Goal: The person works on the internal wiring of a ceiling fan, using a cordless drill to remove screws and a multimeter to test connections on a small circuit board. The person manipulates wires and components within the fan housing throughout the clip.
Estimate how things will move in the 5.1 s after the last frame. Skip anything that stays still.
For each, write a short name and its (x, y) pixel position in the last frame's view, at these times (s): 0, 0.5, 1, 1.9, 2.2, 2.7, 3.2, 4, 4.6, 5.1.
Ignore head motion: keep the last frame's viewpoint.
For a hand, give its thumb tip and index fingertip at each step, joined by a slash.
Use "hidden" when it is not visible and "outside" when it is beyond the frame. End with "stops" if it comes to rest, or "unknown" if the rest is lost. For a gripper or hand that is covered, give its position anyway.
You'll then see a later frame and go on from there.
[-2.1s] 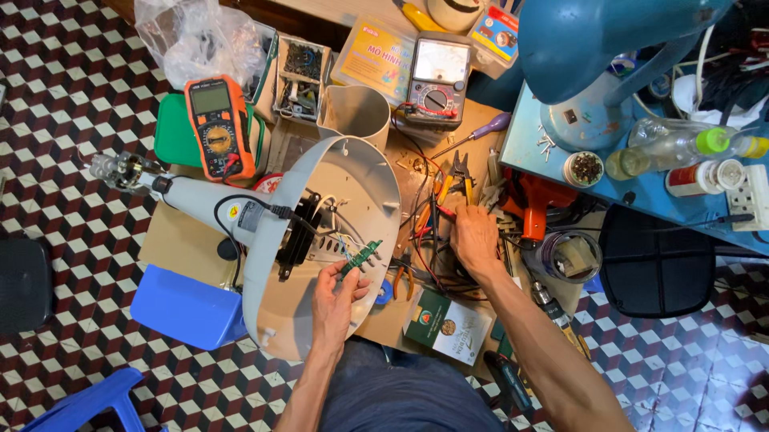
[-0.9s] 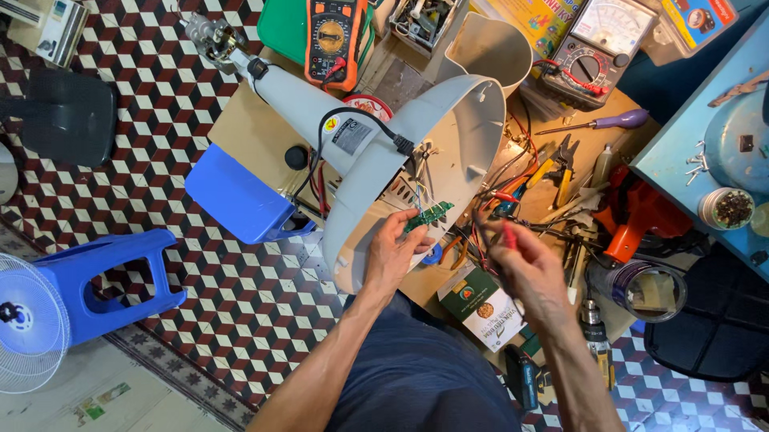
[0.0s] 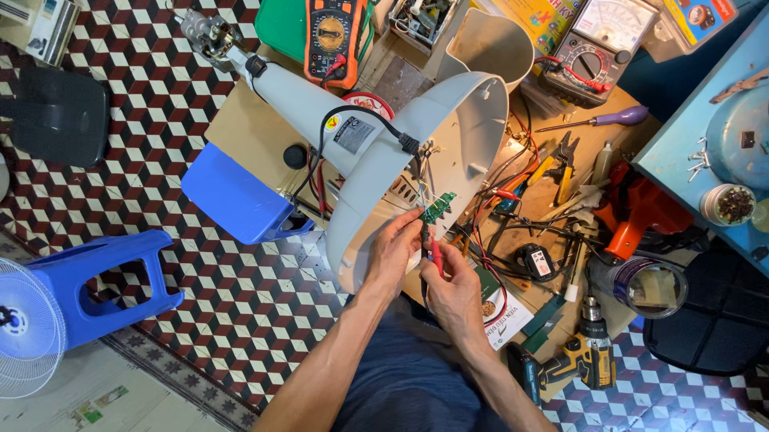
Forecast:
red multimeter probe: (436, 254) (432, 254) (519, 241) (474, 221) (478, 224) (476, 226) (476, 227) (479, 241) (468, 236) (459, 233)
black multimeter probe: (425, 246) (420, 256) hidden hidden hidden hidden hidden (408, 220) stops
right hand: (426, 262)/(426, 244) (427, 258)/(431, 241) (528, 231)/(525, 201) (450, 211)/(458, 203) (451, 208)/(461, 206) (450, 209)/(460, 207) (452, 209)/(458, 206) (450, 219)/(449, 215) (440, 217)/(441, 215) (437, 218)/(438, 214)

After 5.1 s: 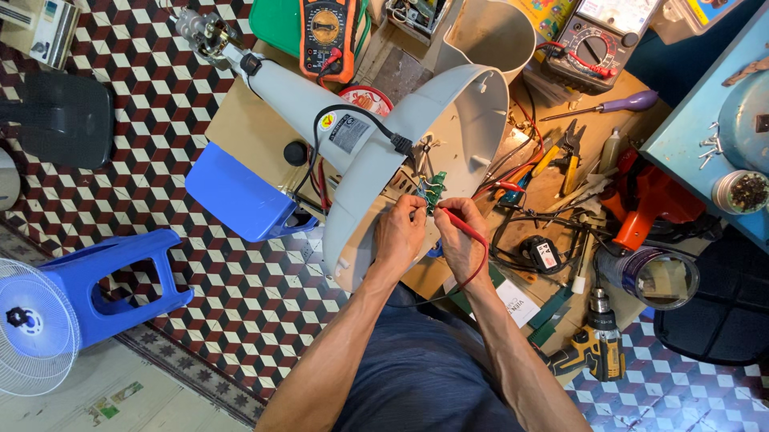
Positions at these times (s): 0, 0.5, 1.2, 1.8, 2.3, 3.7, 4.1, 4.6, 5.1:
red multimeter probe: (463, 226) (462, 225) (478, 218) (484, 224) (465, 202) (491, 215) stops
left hand: (423, 209)/(419, 203) (425, 208)/(421, 202) (436, 194)/(432, 188) (431, 205)/(432, 199) (429, 205)/(428, 199) (430, 207)/(429, 202) (431, 207)/(429, 203) (433, 205)/(433, 205) (433, 209)/(435, 207)
right hand: (439, 211)/(441, 207) (440, 210)/(442, 207) (456, 198)/(455, 200) (457, 208)/(455, 196) (440, 190)/(449, 194) (469, 195)/(458, 196) (458, 193)/(454, 194) (453, 198)/(453, 198) (454, 201)/(454, 191)

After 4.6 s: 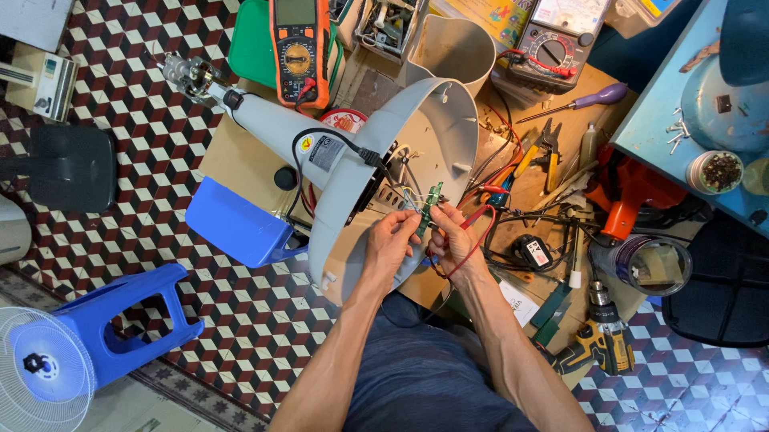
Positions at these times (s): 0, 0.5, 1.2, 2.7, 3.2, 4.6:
small green circuit board: (429, 208) (431, 204) (427, 206) (425, 201) (428, 191) (427, 217)
red multimeter probe: (473, 217) (473, 222) (477, 227) (456, 220) (458, 211) (473, 203)
left hand: (417, 218)/(418, 218) (418, 223)/(420, 220) (417, 223)/(415, 219) (417, 220)/(415, 212) (418, 215)/(415, 207) (417, 236)/(420, 232)
right hand: (435, 210)/(436, 210) (437, 213)/(437, 204) (452, 212)/(455, 203) (434, 209)/(441, 205) (438, 202)/(443, 201) (455, 204)/(428, 198)

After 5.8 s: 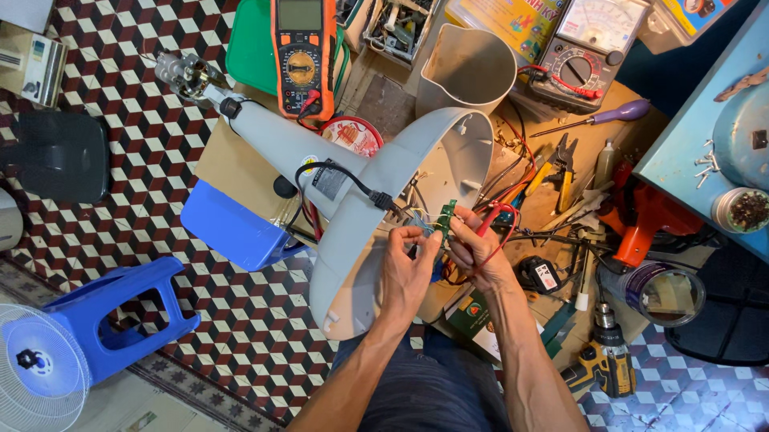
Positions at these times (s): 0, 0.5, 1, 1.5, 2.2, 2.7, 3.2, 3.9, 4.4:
red multimeter probe: (488, 221) (487, 218) (460, 223) (469, 218) (507, 219) (493, 240) (483, 243) (475, 242) (480, 228)
black multimeter probe: (412, 248) (415, 229) (415, 231) (419, 231) (415, 226) stops
left hand: (437, 237)/(419, 234) (438, 218)/(439, 218) (436, 218)/(431, 222) (439, 218)/(430, 227) (435, 216)/(432, 225) (436, 216)/(431, 217) (437, 216)/(432, 219) (435, 218)/(430, 222) (433, 218)/(422, 223)
right hand: (455, 221)/(448, 212) (455, 219)/(446, 208) (446, 223)/(451, 211) (450, 220)/(448, 214) (483, 210)/(473, 208) (472, 224)/(473, 215) (459, 227)/(461, 222) (450, 227)/(454, 222) (451, 222)/(454, 219)

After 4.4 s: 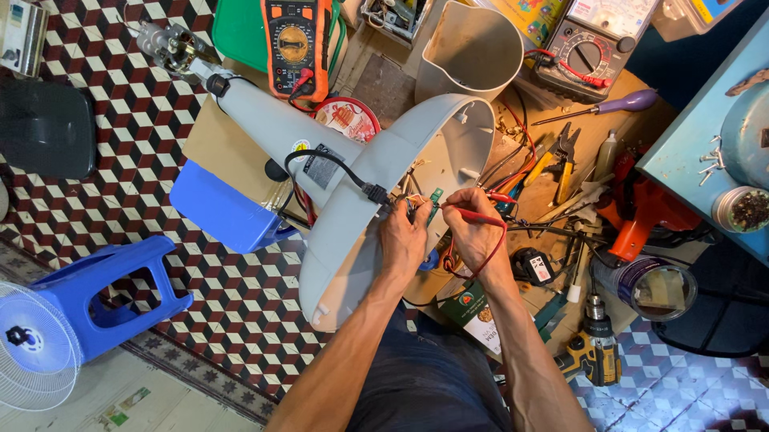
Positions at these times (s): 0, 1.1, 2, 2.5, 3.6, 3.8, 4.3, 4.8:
red multimeter probe: (477, 216) (484, 200) (499, 200) (508, 233) (472, 208) (471, 209) (472, 207) (496, 217)
black multimeter probe: (411, 211) (407, 213) hidden hidden (398, 239) stops
left hand: (429, 203)/(418, 208) (426, 206)/(418, 204) (389, 238)/(395, 239) (403, 235)/(396, 220) (416, 234)/(412, 230) (416, 234)/(411, 230) (415, 232)/(412, 217) (411, 227)/(414, 217)
right hand: (448, 209)/(451, 205) (445, 202)/(450, 207) (465, 188)/(459, 192) (488, 207)/(467, 226) (444, 196)/(452, 183) (442, 196)/(452, 185) (444, 196)/(454, 184) (467, 199)/(464, 190)

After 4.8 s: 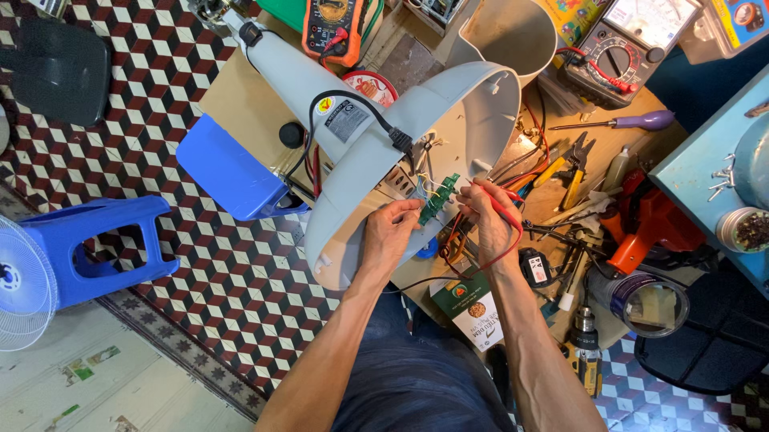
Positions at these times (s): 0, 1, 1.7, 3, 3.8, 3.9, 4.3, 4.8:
small green circuit board: (439, 198) (436, 189) (434, 187) (434, 187) (426, 183) stops
red multimeter probe: (502, 211) (501, 208) (497, 211) (480, 201) (484, 184) (486, 186) (484, 183) (475, 195)
black multimeter probe: (400, 220) (405, 215) (407, 214) (409, 211) (401, 208) stops
left hand: (417, 212)/(421, 204) (424, 212)/(419, 200) (420, 209)/(418, 203) (421, 210)/(419, 202) (413, 204)/(410, 196) stops
right hand: (477, 189)/(474, 182) (471, 184)/(465, 179) (466, 191)/(469, 186) (450, 188)/(454, 189) (447, 178)/(449, 182) (447, 180)/(448, 184) (449, 170)/(452, 181) (444, 180)/(453, 181)

